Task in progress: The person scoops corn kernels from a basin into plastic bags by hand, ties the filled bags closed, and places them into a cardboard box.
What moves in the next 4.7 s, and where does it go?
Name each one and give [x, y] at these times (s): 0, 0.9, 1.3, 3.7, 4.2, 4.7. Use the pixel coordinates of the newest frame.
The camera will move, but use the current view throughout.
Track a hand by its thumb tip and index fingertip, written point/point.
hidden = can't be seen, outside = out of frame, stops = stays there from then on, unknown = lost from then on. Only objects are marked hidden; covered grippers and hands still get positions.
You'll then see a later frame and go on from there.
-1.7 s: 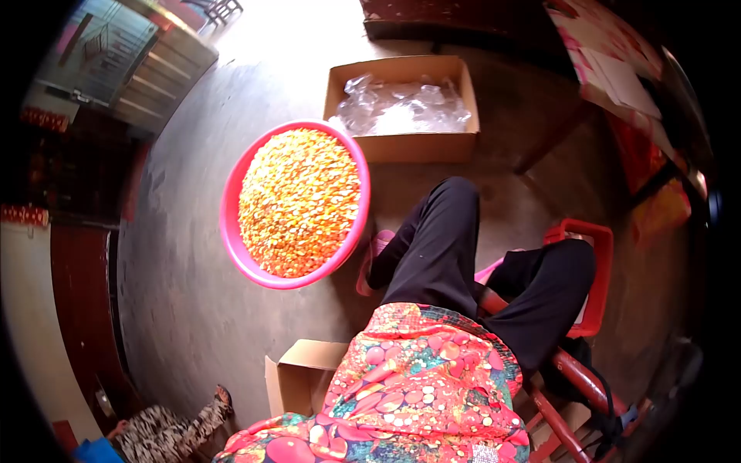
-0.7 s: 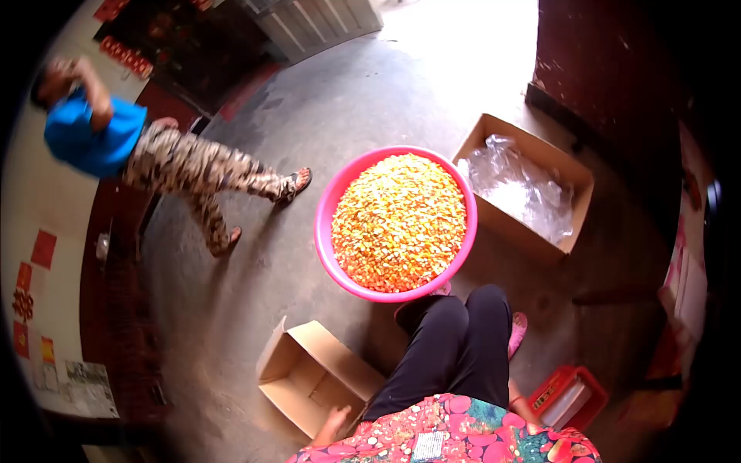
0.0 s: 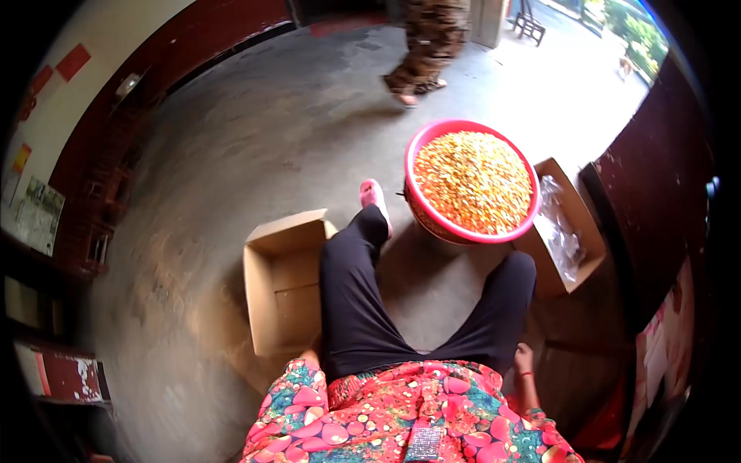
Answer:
clear plastic bag: hidden hidden hidden hidden [546, 288] [575, 263]
dark bucket: [433, 226] [433, 251] hidden hidden hidden hidden
left hand: [336, 315]/[333, 309] [412, 216]/[411, 210] [434, 219]/[432, 220] unknown
right hand: [516, 349]/[512, 345] [515, 223]/[505, 223] [510, 225]/[502, 221] unknown

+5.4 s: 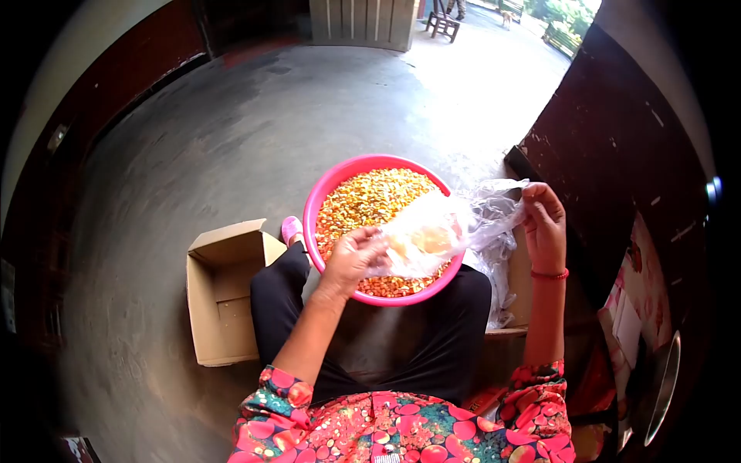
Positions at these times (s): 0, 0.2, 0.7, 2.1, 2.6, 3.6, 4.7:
clear plastic bag: [440, 228] [385, 221] [367, 223] [379, 210] [358, 203] [385, 195] [376, 196]
left hand: [389, 244]/[388, 236] [343, 220]/[342, 211] [330, 203]/[333, 204] [346, 191]/[343, 180] [330, 213]/[335, 202] [341, 195]/[323, 175] [344, 216]/[331, 196]
right hand: [527, 198]/[524, 194] [460, 221]/[459, 197] [416, 183]/[417, 182] [414, 201]/[423, 168] [377, 170]/[364, 157] [440, 176]/[436, 185] [410, 210]/[415, 198]

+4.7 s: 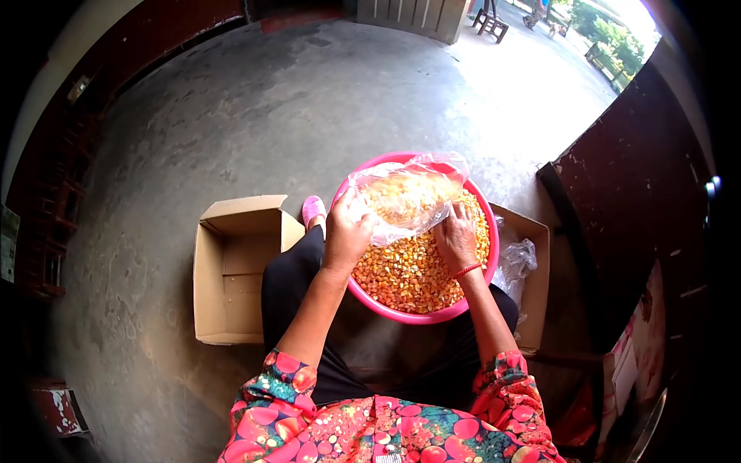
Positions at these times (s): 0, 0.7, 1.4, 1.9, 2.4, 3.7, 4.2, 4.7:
clear plastic bag: [405, 198] [407, 202] [398, 202] [394, 203] [390, 202] [377, 206] [380, 208] [386, 206]
left hand: [368, 214]/[357, 189] [376, 227]/[361, 196] [366, 225]/[353, 191] [358, 220]/[330, 197] [351, 218]/[352, 201] [345, 206]/[342, 206] [344, 217]/[348, 213] [347, 221]/[349, 201]
right hand: [439, 218]/[446, 206] [478, 190]/[467, 192] [388, 166]/[378, 175] [469, 170]/[455, 176] [444, 205]/[443, 195] [378, 173]/[377, 181] [375, 189]/[373, 177] [404, 163]/[407, 153]

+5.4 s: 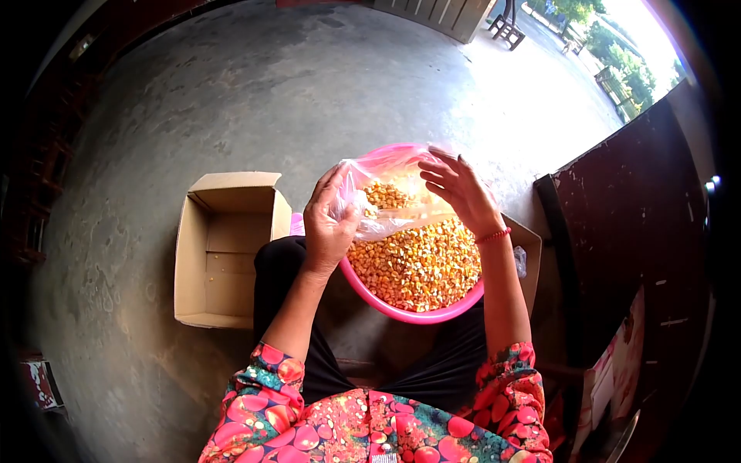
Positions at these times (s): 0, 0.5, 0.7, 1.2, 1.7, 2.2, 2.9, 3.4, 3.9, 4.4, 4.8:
left hand: [350, 206]/[347, 167] [356, 210]/[351, 171] [359, 212]/[355, 172] [368, 216]/[368, 175] unknown
right hand: [460, 154]/[431, 153] [476, 178]/[449, 185] [493, 172]/[481, 170] [450, 197]/[448, 188] [477, 193]/[471, 202] [401, 155]/[398, 169] [420, 169]/[409, 161] [468, 206]/[472, 194] [453, 211]/[454, 207] [495, 182]/[488, 185] [422, 156]/[411, 162]

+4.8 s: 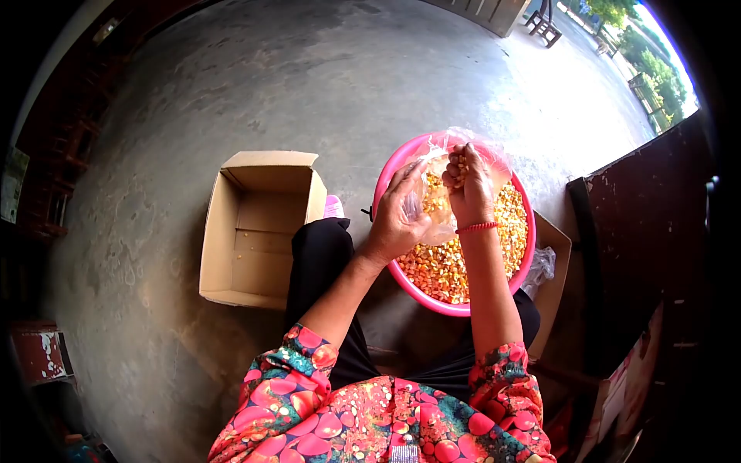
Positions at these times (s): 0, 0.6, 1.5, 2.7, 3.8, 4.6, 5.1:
left hand: [418, 211]/[427, 163] [423, 215]/[430, 164] [420, 217]/[423, 167] [418, 217]/[412, 168] [413, 215]/[411, 168] [414, 198]/[398, 174] [401, 189]/[399, 185]
right hand: [470, 146]/[460, 151] [444, 165]/[430, 165] [490, 178]/[490, 168] [480, 144]/[475, 155] [527, 183]/[522, 178] [483, 206]/[482, 195] [538, 179]/[530, 183]

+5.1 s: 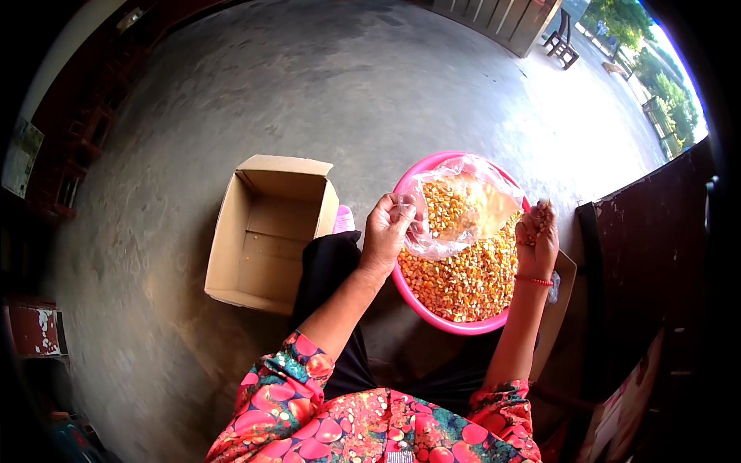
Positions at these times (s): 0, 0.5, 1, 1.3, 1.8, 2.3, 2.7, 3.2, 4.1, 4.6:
clear plastic bag: [456, 206] [450, 203] [452, 206] [456, 205] [456, 205] [456, 205] [456, 205] [456, 205] [454, 205] [472, 216]
left hand: [414, 206]/[411, 202] [418, 204]/[411, 179] [433, 220]/[411, 178] [384, 204]/[383, 197] [384, 242]/[390, 245] [390, 244]/[400, 252] [385, 245]/[392, 250] [385, 238]/[396, 231] [448, 232]/[433, 226] [477, 261]/[471, 245]
right hand: [547, 204]/[540, 207] [478, 168]/[472, 177] [469, 192]/[464, 187] [548, 215]/[543, 209] [540, 240]/[525, 236] [543, 240]/[525, 233] [542, 239]/[524, 233] [538, 241]/[517, 240] [488, 231]/[487, 214] [502, 230]/[499, 225]

